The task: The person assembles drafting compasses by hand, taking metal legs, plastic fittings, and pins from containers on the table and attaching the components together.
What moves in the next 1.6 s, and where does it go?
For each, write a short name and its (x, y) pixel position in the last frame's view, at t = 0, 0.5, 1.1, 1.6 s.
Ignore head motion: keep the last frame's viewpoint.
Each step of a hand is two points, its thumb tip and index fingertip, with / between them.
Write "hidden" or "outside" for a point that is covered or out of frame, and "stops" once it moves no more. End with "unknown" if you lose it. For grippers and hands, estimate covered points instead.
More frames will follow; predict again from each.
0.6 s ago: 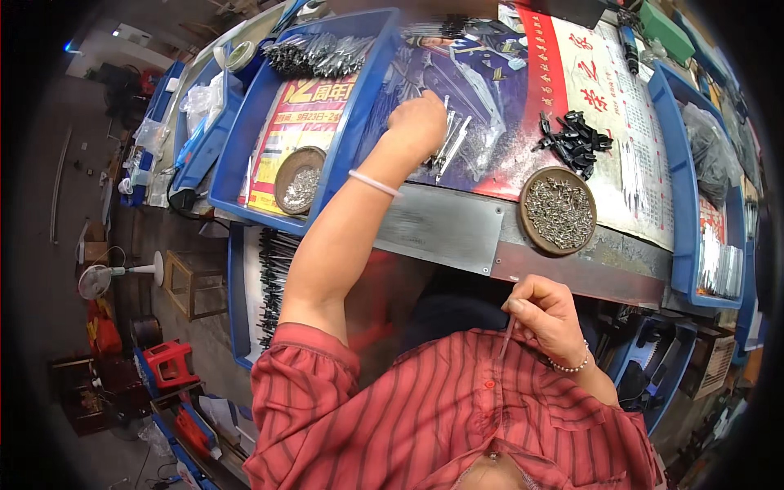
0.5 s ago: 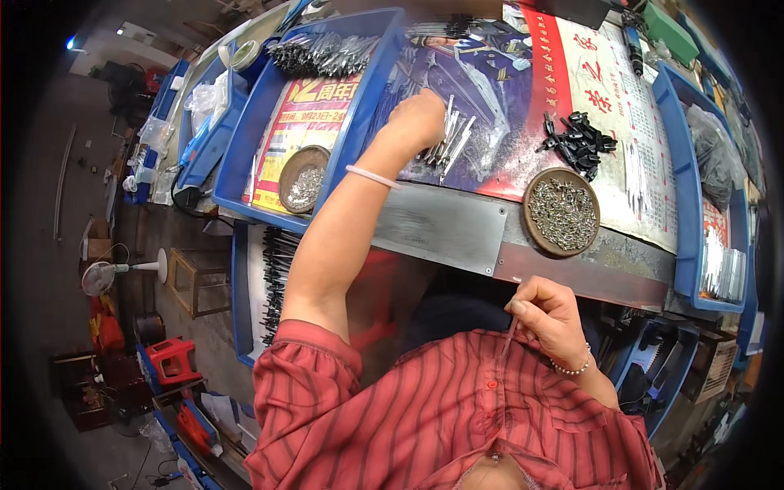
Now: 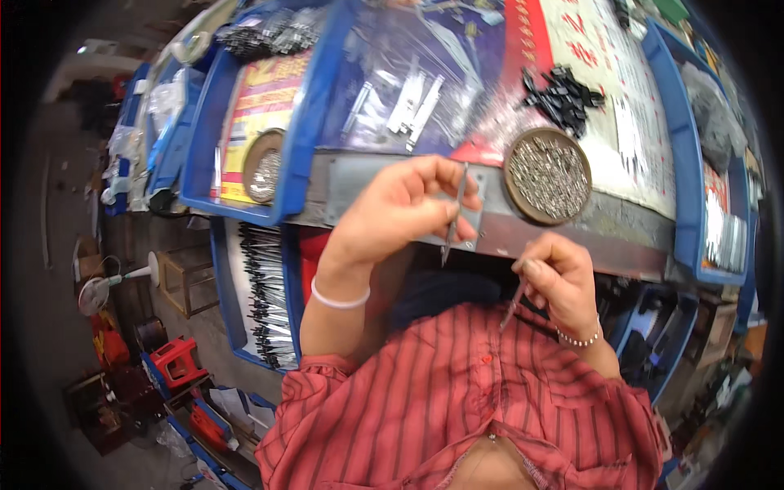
slim metal compass leg: (516, 299) (512, 290) (525, 275) (522, 282)
pointed metal compass leg: (456, 213) (507, 265) (518, 275) (515, 285)
left hand: (457, 204)/(468, 186) (500, 282)/(508, 266) (513, 291)/(507, 286) (529, 251)/(527, 262)
right hand: (526, 263)/(521, 268) (523, 268)/(520, 265) (518, 282)/(522, 274) (524, 225)/(531, 241)

